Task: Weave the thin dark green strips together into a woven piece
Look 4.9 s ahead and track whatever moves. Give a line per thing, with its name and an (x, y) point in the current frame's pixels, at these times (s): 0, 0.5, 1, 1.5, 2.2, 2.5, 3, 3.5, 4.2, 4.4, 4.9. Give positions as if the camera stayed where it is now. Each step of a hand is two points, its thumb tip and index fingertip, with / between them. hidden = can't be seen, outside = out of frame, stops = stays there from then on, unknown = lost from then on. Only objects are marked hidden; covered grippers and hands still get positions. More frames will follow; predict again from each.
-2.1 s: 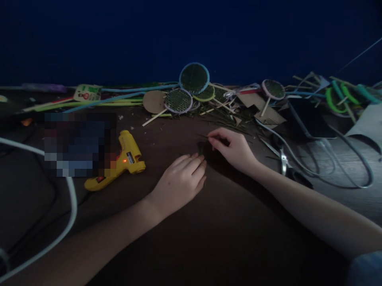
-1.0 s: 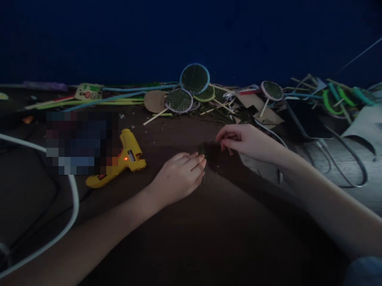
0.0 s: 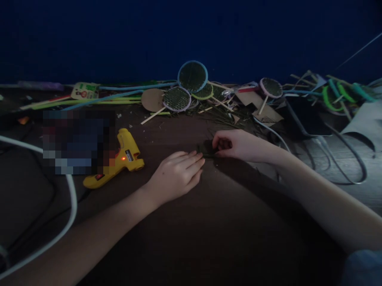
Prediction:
right hand: (217, 154)/(216, 150) (217, 154)/(215, 150) (215, 154)/(215, 150) (217, 153)/(215, 150) (222, 149)/(217, 149) (219, 154)/(217, 153) (222, 155)/(222, 154) (223, 156)/(218, 157) (223, 155)/(218, 158) (224, 154)/(219, 159) (226, 153)/(219, 157)

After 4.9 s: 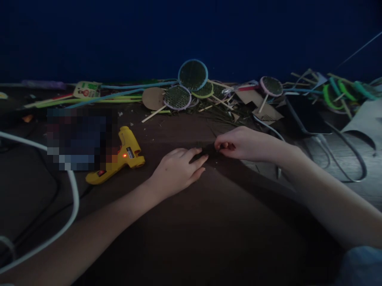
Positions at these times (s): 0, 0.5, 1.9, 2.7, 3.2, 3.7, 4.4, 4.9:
right hand: (225, 151)/(219, 154) (223, 152)/(220, 157) (220, 148)/(216, 149) (222, 151)/(216, 149) (222, 159)/(213, 147) (221, 155)/(220, 154) (222, 150)/(217, 152) (216, 156)/(211, 152)

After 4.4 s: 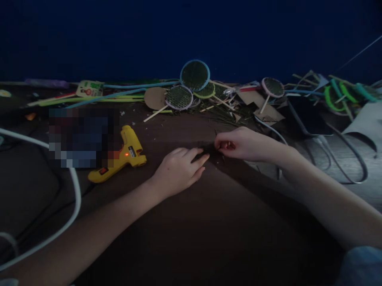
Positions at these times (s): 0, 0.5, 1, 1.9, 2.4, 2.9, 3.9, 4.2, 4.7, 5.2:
woven piece of dark green strips: (207, 150) (206, 150) (207, 151) (208, 155) (206, 157) (205, 158) stops
left hand: (203, 166)/(208, 157) (202, 166)/(207, 157) (202, 166)/(208, 157) (202, 164)/(205, 155) (202, 165)/(205, 154) (202, 167)/(205, 154) (205, 168)/(203, 153) (205, 167)/(203, 154) (204, 168)/(204, 154) (202, 157)/(205, 154)
right hand: (224, 150)/(218, 152) (217, 156)/(213, 152) (210, 161)/(210, 147) (208, 163)/(210, 145) (207, 163)/(208, 151) (206, 163)/(207, 150) (210, 178)/(209, 156) (209, 179)/(209, 157) (210, 161)/(210, 158) (211, 143)/(211, 146)

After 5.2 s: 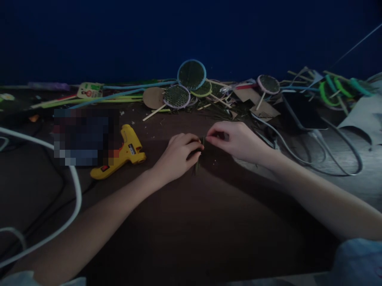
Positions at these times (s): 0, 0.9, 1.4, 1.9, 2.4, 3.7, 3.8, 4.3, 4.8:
right hand: (208, 139)/(207, 142) (218, 150)/(217, 155) (219, 148)/(217, 155) (219, 150)/(219, 156) (221, 150)/(221, 155) (212, 151)/(205, 152) (212, 152)/(207, 156) (204, 146)/(202, 152) (204, 148)/(200, 151)

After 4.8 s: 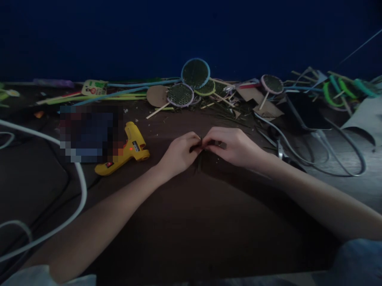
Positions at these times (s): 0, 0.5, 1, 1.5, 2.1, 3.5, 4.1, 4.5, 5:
left hand: (199, 148)/(202, 153) (201, 151)/(201, 154) (200, 152)/(204, 151) (200, 152)/(205, 150) (201, 152)/(205, 148) (206, 157)/(202, 147) (205, 156)/(206, 150) (205, 156)/(205, 151) (204, 145)/(207, 150)
right hand: (208, 145)/(204, 149) (209, 150)/(206, 149) (207, 145)/(213, 147) (212, 150)/(215, 148) (211, 136)/(215, 136) (206, 140)/(211, 136) (207, 139)/(211, 136) (239, 115)/(235, 114) (233, 121)/(234, 121)

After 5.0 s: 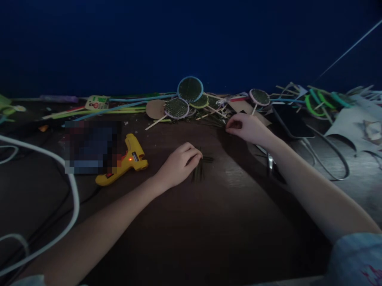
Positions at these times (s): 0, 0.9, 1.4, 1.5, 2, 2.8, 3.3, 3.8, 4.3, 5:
thin dark green strip: (223, 128) (215, 132) (211, 136) (209, 137) (206, 139) (204, 142) (200, 149) (200, 149) (200, 148) (200, 145)
left hand: (199, 154)/(202, 160) (191, 157)/(195, 152) (188, 154)/(192, 146) (186, 153)/(191, 144) (197, 152)/(194, 142) (194, 155)/(195, 144) (195, 156)/(196, 140) (196, 156)/(196, 142) (195, 155)/(199, 144) (195, 154)/(198, 150)
right hand: (226, 131)/(227, 131) (218, 134)/(220, 133) (216, 140)/(216, 137) (216, 141)/(214, 138) (209, 141)/(211, 137) (207, 143)/(207, 143) (202, 150)/(203, 147) (204, 149)/(205, 145) (204, 149)/(205, 144) (201, 146)/(205, 142)

